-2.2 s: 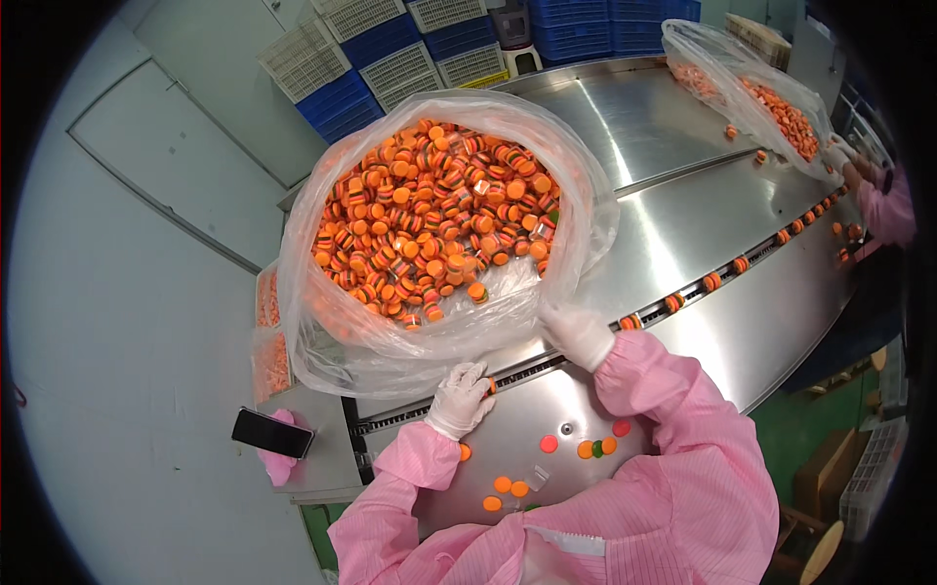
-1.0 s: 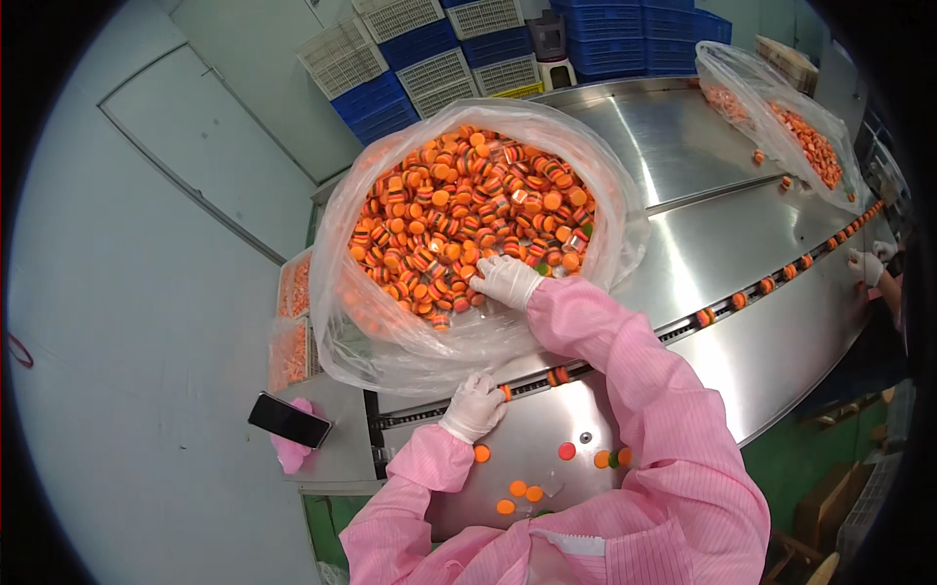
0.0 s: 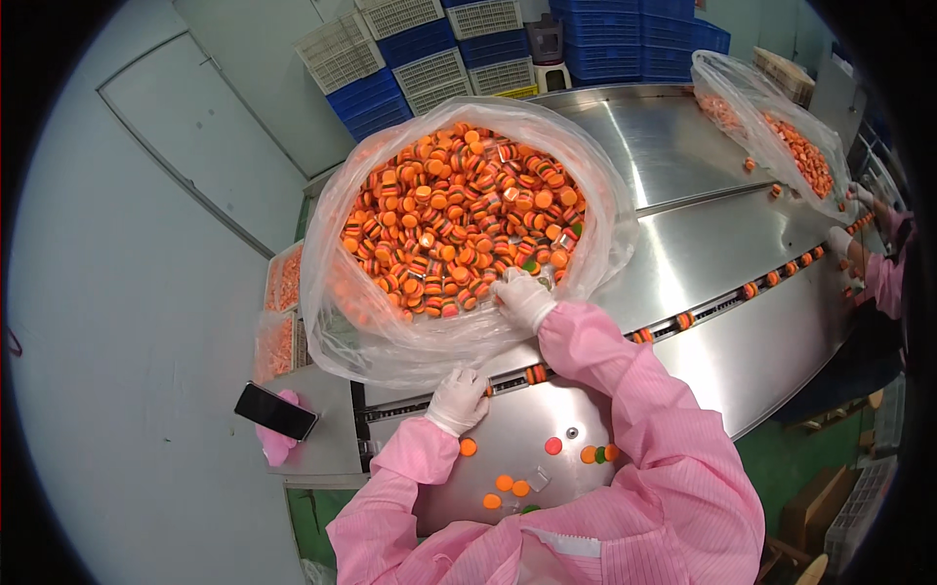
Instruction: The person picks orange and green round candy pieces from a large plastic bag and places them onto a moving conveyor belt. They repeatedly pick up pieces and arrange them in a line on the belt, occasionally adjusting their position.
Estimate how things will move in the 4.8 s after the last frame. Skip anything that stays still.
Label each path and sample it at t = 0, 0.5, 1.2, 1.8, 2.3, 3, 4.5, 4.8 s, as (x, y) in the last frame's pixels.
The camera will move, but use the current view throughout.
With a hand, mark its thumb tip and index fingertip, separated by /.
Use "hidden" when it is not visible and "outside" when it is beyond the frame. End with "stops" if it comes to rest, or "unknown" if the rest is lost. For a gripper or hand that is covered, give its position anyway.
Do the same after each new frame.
orange striped round candy: (670, 323) (748, 288) (748, 288) (748, 288) (748, 288) (748, 288) hidden hidden
orange striped round candy: (488, 390) (810, 251) stops
orange striped round candy: hidden hidden (494, 387) hidden hidden (786, 266) stops
orange striped round candy: hidden hidden hidden (506, 366) hidden hidden (769, 274) (769, 274)
orange striped round candy: hidden hidden hidden (480, 307) (498, 384) (790, 260) stops
orange striped round candy: hidden hidden hidden hidden hidden (447, 319) (611, 314) (649, 333)
left hand: (484, 394)/(480, 389) (456, 307)/(450, 298) (489, 394)/(489, 386) (471, 319)/(472, 306) (490, 401)/(492, 389) (456, 322)/(455, 302) (543, 353)/(543, 325) (577, 378)/(575, 351)
right hand: (503, 301)/(502, 292) (480, 401)/(479, 392) (511, 278)/(512, 275) (507, 366)/(501, 357) (477, 301)/(473, 295) (511, 272)/(500, 267) (593, 366)/(587, 328) (575, 375)/(573, 340)

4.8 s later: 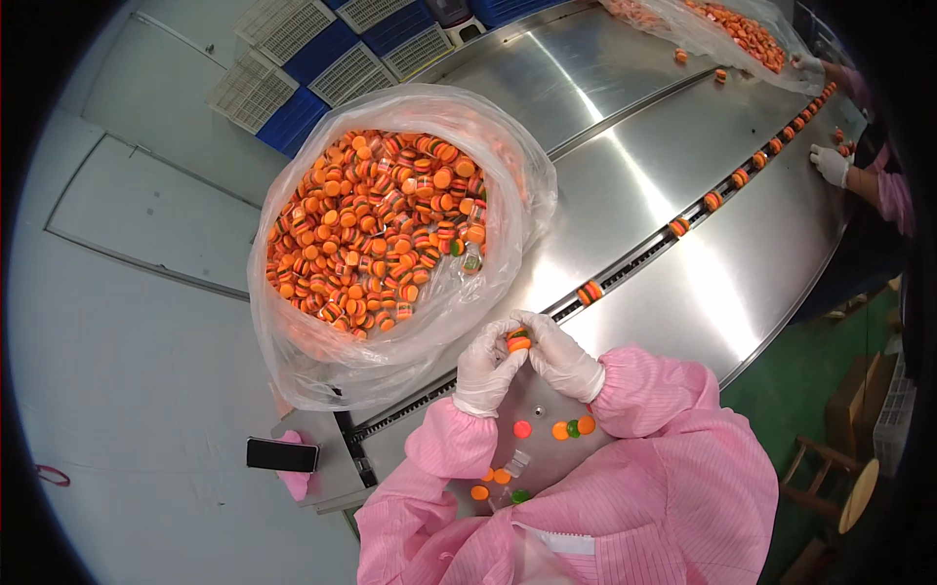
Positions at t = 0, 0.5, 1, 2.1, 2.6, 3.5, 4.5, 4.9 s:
orange striped round candy: (518, 341) (512, 342) (511, 347) (516, 321) (572, 310) stops
orange striped round candy: hidden hidden hidden hidden (342, 382) (406, 399) (583, 302) (583, 302)
left hand: (526, 355)/(517, 328) (517, 348)/(508, 326) (517, 351)/(514, 337) (461, 248)/(441, 242) (403, 355)/(395, 338) (458, 370)/(447, 352) (459, 381)/(464, 375) (400, 307)/(390, 307)
right hand: (528, 350)/(514, 316) (527, 350)/(520, 322) (521, 359)/(513, 333) (582, 273)/(575, 258) (444, 278)/(441, 273) (465, 365)/(452, 351) (456, 276)/(444, 269) (431, 281)/(418, 271)

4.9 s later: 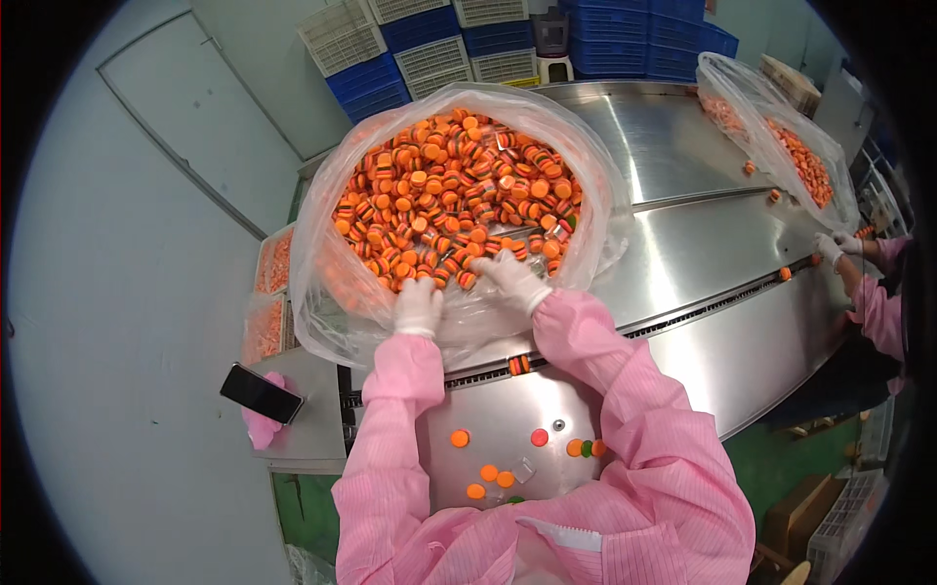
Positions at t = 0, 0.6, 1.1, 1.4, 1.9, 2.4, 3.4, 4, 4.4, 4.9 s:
orange striped round candy: hidden (482, 351) (617, 338) (617, 338) (617, 338) (617, 338) (617, 338) (617, 338) hidden hidden
orange striped round candy: hidden hidden (452, 373) (569, 345) (737, 289) stops
orange striped round candy: hidden hidden hidden (437, 289) (710, 297) stops
orange striped round candy: hidden hidden hidden hidden hidden (443, 282) (660, 305) stops
orange striped round candy: hidden hidden hidden hidden hidden hidden (486, 364) (709, 294) stops
orange striped round candy: hidden hidden hidden hidden hidden hidden (472, 279) (701, 288) stops
orange striped round candy: hidden hidden hidden hidden hidden hidden hidden hidden (459, 380) (511, 367)
orange striped round candy: hidden hidden hidden hidden hidden hidden hidden hidden (477, 281) (466, 379)
left hand: (439, 293)/(429, 289) (470, 369)/(463, 358) (435, 284)/(428, 277) (425, 301)/(434, 287) (440, 358)/(439, 352) (436, 295)/(439, 284) (469, 288)/(467, 278) (440, 350)/(432, 340) (478, 287)/(474, 275) (438, 397)/(442, 390)
right hand: (484, 278)/(473, 264) (465, 292)/(463, 278) (456, 375)/(451, 366) (471, 388)/(467, 378) (474, 286)/(477, 279) (461, 396)/(454, 386) (459, 371)/(459, 365) (497, 267)/(499, 259) (461, 368)/(461, 360) (476, 303)/(472, 297)

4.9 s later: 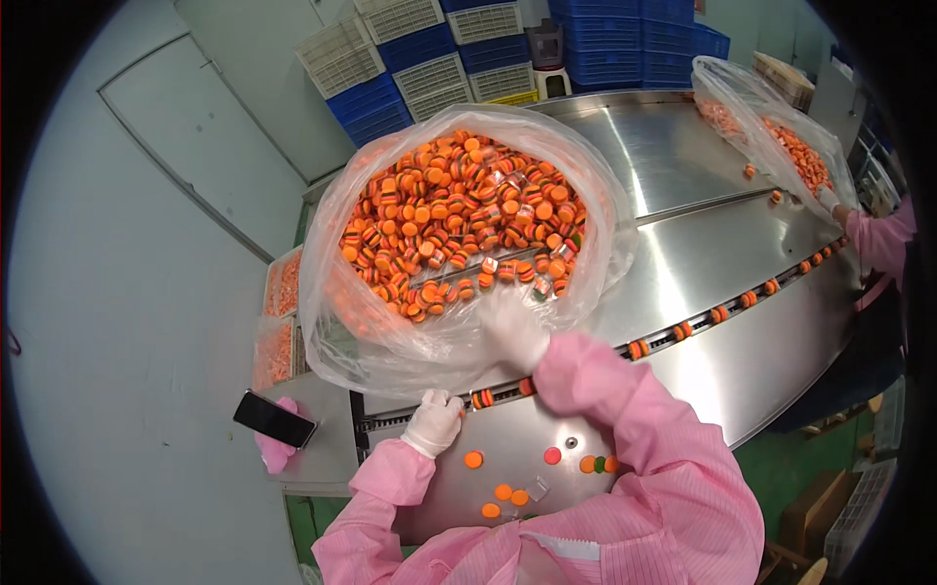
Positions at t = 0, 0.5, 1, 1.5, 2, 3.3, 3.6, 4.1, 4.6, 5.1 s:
orange striped round candy: hidden (491, 282) (502, 365) (529, 385) hidden hidden hidden hidden hidden hidden
orange striped round candy: hidden hidden (451, 400) (644, 342) (644, 342) (644, 342) (644, 342) (644, 342) hidden hidden
orange striped round candy: hidden hidden hidden hidden hidden hidden hidden hidden (530, 382) (555, 377)
left hand: (454, 415)/(458, 408) (433, 301)/(433, 287) (445, 389)/(458, 385) (443, 309)/(443, 297) (466, 390)/(455, 391) (469, 317)/(460, 292) (473, 314)/(464, 296) (460, 323)/(455, 310) (478, 408)/(477, 400) (437, 316)/(433, 303)
right hand: (491, 323)/(486, 317) (505, 286)/(502, 280) (493, 359)/(485, 356) (525, 359)/(534, 352) (482, 315)/(485, 302) (477, 294)/(471, 274) (476, 296)/(472, 287) (471, 305)/(472, 297) (527, 380)/(520, 376) (550, 356)/(556, 343)

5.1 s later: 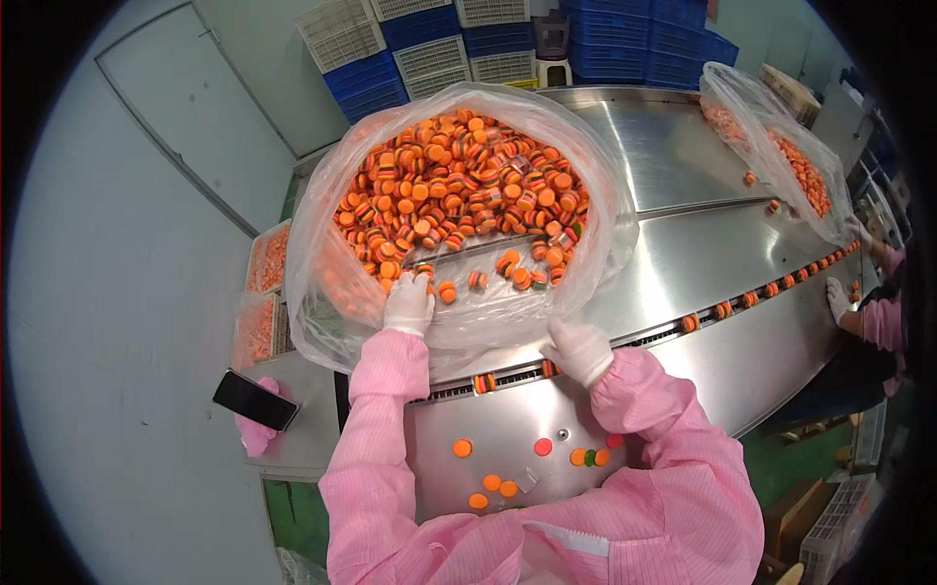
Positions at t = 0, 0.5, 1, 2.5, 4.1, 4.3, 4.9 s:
orange striped round candy: hidden (439, 316) (478, 383) (633, 344) hidden hidden hidden
left hand: (430, 298)/(427, 284) (447, 329)/(448, 307) (468, 380)/(468, 369) (430, 279)/(429, 272) (451, 348)/(452, 325) (449, 360)/(442, 332) (475, 357)/(476, 324)
right hand: (545, 346)/(552, 332) (507, 304)/(499, 295) (501, 309)/(496, 300) (474, 367)/(471, 354) (512, 264)/(507, 249) (513, 262)/(508, 252) (490, 341)/(493, 331)

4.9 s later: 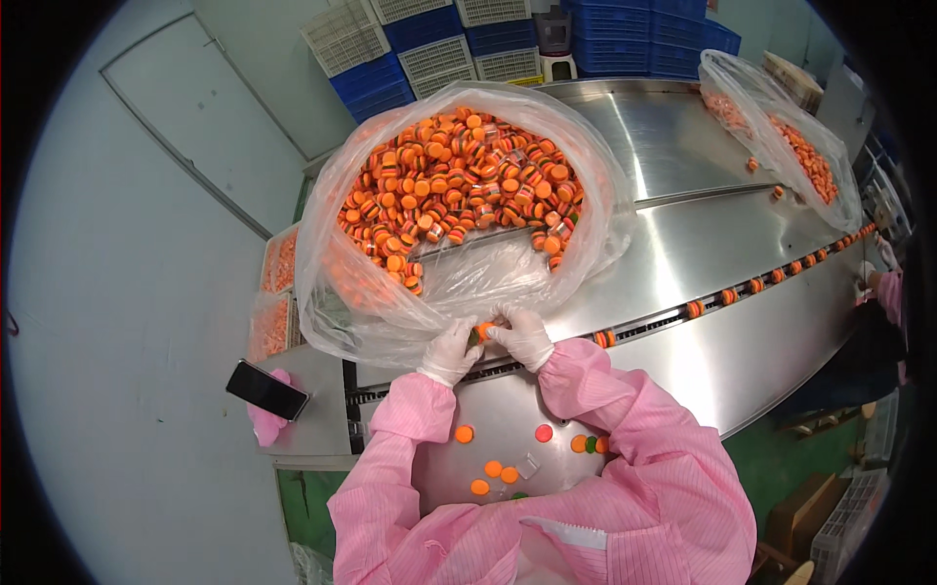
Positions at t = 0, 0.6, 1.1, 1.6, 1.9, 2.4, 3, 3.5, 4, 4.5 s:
orange and green round candy: (483, 332) (502, 380) (532, 355) (590, 346) (590, 346) hidden hidden hidden hidden hidden
orange striped round candy: hidden hidden hidden (468, 342) (482, 369) (511, 363) stops
orange striped round candy: hidden hidden hidden hidden hidden (466, 271) (499, 361) (532, 355) (568, 348) (568, 348)
orange striped round candy: hidden hidden hidden hidden hidden hidden (542, 327) (521, 360) (519, 370) (523, 379)
left hand: (476, 347)/(475, 315) (492, 396)/(494, 356) (413, 291)/(418, 281) (464, 348)/(472, 333) (479, 365)/(474, 357) (475, 284)/(465, 276) (490, 371)/(494, 363) (526, 377)/(525, 341) (503, 383)/(504, 355) (508, 390)/(509, 364)
right hand: (488, 330)/(491, 320) (492, 396)/(482, 375) (523, 375)/(519, 358) (529, 247)/(533, 245) (535, 241)/(536, 240) (541, 241)/(534, 221) (543, 338)/(532, 310) (537, 358)/(517, 346) (523, 382)/(511, 357) (523, 387)/(517, 369)

